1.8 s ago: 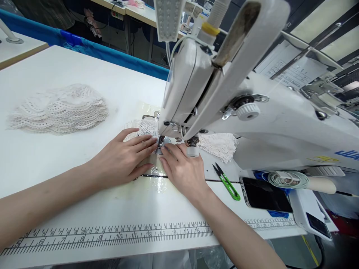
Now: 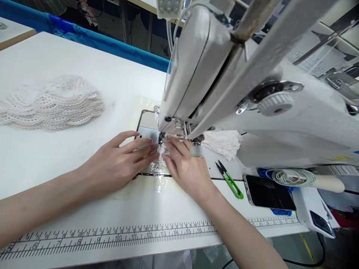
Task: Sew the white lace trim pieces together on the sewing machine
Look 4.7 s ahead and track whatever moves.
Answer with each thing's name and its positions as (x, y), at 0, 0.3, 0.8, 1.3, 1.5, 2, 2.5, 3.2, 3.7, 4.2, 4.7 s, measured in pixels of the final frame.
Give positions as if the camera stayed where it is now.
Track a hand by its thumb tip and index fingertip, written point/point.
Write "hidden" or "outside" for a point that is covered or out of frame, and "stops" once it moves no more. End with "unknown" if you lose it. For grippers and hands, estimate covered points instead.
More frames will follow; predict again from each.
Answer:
left hand: (144, 159)/(159, 155) (143, 157)/(159, 156) (152, 156)/(158, 156) (149, 163)/(160, 160) (149, 163)/(162, 160) (148, 168)/(161, 169) (148, 169)/(162, 168) (151, 172)/(158, 168) (149, 171)/(161, 166) (149, 172)/(159, 168) (149, 171)/(162, 165)
right hand: (166, 152)/(164, 141) (167, 153)/(166, 143) (173, 164)/(161, 157) (177, 167)/(161, 168) (179, 164)/(162, 165) (178, 166)/(162, 169) (179, 166)/(163, 169) (179, 165)/(163, 168) (180, 166)/(165, 169) (179, 169)/(165, 168) (177, 170)/(161, 164)

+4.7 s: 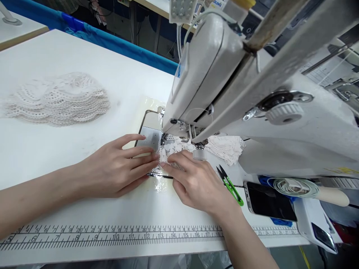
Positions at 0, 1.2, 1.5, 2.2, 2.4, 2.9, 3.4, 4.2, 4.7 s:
white lace trim piece: (173, 148) (173, 149) (173, 147) (173, 145) (172, 144) (173, 141) (172, 140) (172, 140) (157, 189)
left hand: (150, 171)/(163, 166) (153, 172)/(163, 162) (153, 168)/(162, 158) (154, 163)/(159, 155) (154, 159)/(160, 151) (155, 155)/(160, 144) (154, 157)/(159, 141) (155, 156)/(162, 140) (150, 158)/(148, 166)
right hand: (178, 172)/(162, 165) (178, 172)/(164, 166) (178, 169)/(164, 163) (175, 167)/(164, 158) (175, 165)/(163, 156) (171, 162)/(163, 149) (173, 159)/(164, 146) (173, 154)/(165, 149) (160, 189)/(157, 163)

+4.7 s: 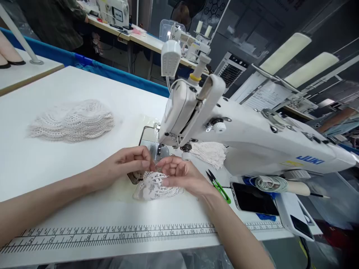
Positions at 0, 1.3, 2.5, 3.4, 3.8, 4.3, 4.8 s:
white lace trim piece: (157, 186) (162, 180) (131, 204) (79, 107) (87, 112) hidden hidden
left hand: (151, 162)/(149, 169) (150, 207)/(163, 206) (136, 213)/(139, 198) (77, 87)/(75, 92) (80, 94)/(86, 95) (119, 159)/(133, 153) (149, 173)/(159, 168)
right hand: (160, 185)/(156, 167) (166, 167)/(161, 169) (146, 210)/(144, 193) (106, 110)/(100, 99) (120, 119)/(110, 107) (180, 165)/(172, 164) (191, 145)/(190, 146)

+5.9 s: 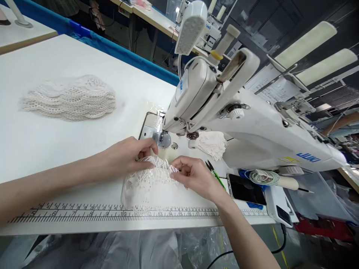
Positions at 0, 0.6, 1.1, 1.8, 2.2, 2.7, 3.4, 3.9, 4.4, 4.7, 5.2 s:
white lace trim piece: (153, 183) (153, 178) (154, 182) (152, 182) (151, 188) (155, 176) (160, 164) (161, 162) (162, 160) (162, 161) (160, 152)
left hand: (154, 163)/(155, 156) (154, 152)/(151, 157) (150, 157)/(150, 162) (152, 159)/(166, 159) (155, 166)/(151, 173) (149, 160)/(161, 159) (157, 157)/(167, 147) (160, 156)/(165, 146) (160, 155)/(165, 146) (159, 153)/(164, 144) (149, 162)/(149, 167)
right hand: (169, 175)/(171, 173) (163, 160)/(161, 156) (166, 164)/(160, 164) (166, 169)/(164, 181) (164, 168)/(163, 177) (161, 150)/(159, 152) (166, 150)/(165, 146) (167, 148)/(165, 143) (167, 147)/(165, 143) (168, 147)/(167, 142) (169, 169)/(169, 171)

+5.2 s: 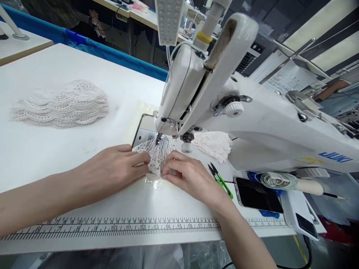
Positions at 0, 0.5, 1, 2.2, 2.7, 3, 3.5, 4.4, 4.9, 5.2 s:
white lace trim piece: (155, 157) (160, 152) (158, 157) (156, 147) (161, 144) (160, 144) (156, 144) (156, 141) (155, 137) (153, 132)
left hand: (143, 169)/(143, 174) (148, 155)/(149, 159) (151, 161)/(143, 172) (149, 155)/(158, 151) (155, 145)/(156, 149) (155, 145)/(155, 151) (151, 164)/(158, 155) (145, 161)/(161, 155) (148, 158)/(161, 152) (151, 157)/(161, 149)
right hand: (165, 175)/(165, 177) (167, 157)/(161, 154) (166, 163)/(159, 164) (167, 153)/(160, 153) (165, 146)/(160, 146) (162, 148)/(159, 148) (163, 156)/(157, 159) (159, 158)/(158, 153) (161, 156)/(159, 149) (161, 153)/(160, 146)

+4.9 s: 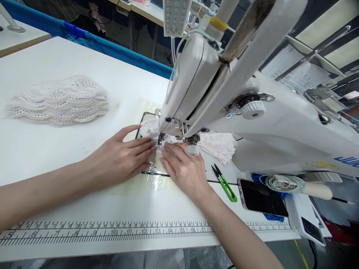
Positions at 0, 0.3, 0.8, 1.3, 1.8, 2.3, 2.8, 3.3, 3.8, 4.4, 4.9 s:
white lace trim piece: (156, 137) (155, 131) (154, 128) (151, 160) (158, 163) (158, 164) (159, 158) (159, 155) (158, 151) (158, 149) (158, 142)
left hand: (150, 159)/(163, 153) (152, 157)/(163, 150) (152, 154)/(158, 146) (148, 149)/(151, 148) (155, 162)/(160, 151) (158, 165)/(161, 150) (156, 171)/(158, 155) (149, 164)/(159, 156) (148, 159)/(158, 154) (147, 157)/(159, 153) (149, 156)/(158, 151)
right hand: (163, 156)/(161, 149) (163, 153)/(161, 146) (162, 153)/(163, 145) (172, 158)/(155, 152) (170, 155)/(161, 148) (167, 154)/(163, 143) (169, 156)/(162, 152) (168, 163)/(157, 162) (168, 160)/(158, 161) (164, 160)/(155, 159) (163, 157)/(158, 155)

